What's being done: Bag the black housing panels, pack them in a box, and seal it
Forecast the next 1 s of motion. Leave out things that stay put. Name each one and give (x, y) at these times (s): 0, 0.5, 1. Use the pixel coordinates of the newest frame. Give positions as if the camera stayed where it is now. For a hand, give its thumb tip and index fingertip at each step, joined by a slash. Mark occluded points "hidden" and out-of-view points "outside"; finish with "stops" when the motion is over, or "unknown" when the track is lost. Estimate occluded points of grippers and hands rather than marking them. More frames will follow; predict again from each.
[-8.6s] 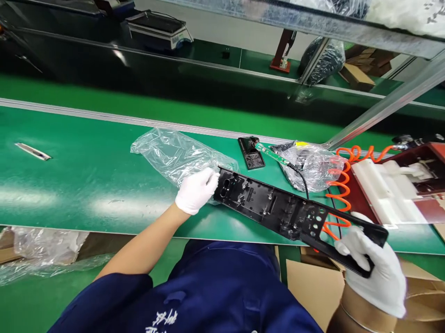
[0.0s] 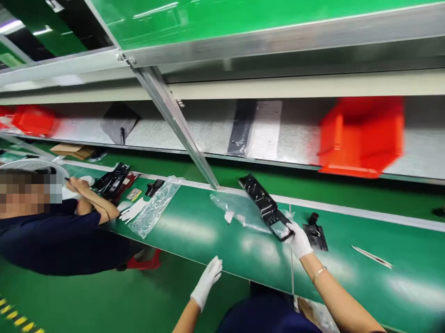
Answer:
long black housing panel: (265, 205) outside outside
long clear plastic bag: (240, 211) (306, 316) hidden
left hand: (219, 261)/(222, 257) (278, 297)/(280, 291) unknown
right hand: (286, 222)/(289, 224) outside unknown

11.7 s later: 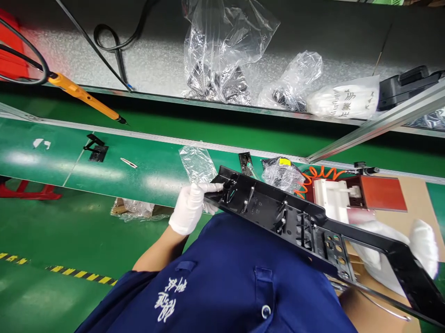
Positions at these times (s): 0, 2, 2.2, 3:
long black housing panel: (296, 228) (289, 254) (289, 254) (284, 205)
left hand: (183, 184)/(221, 186) (211, 175)/(227, 191) (212, 175)/(228, 193) (203, 186)/(221, 192)

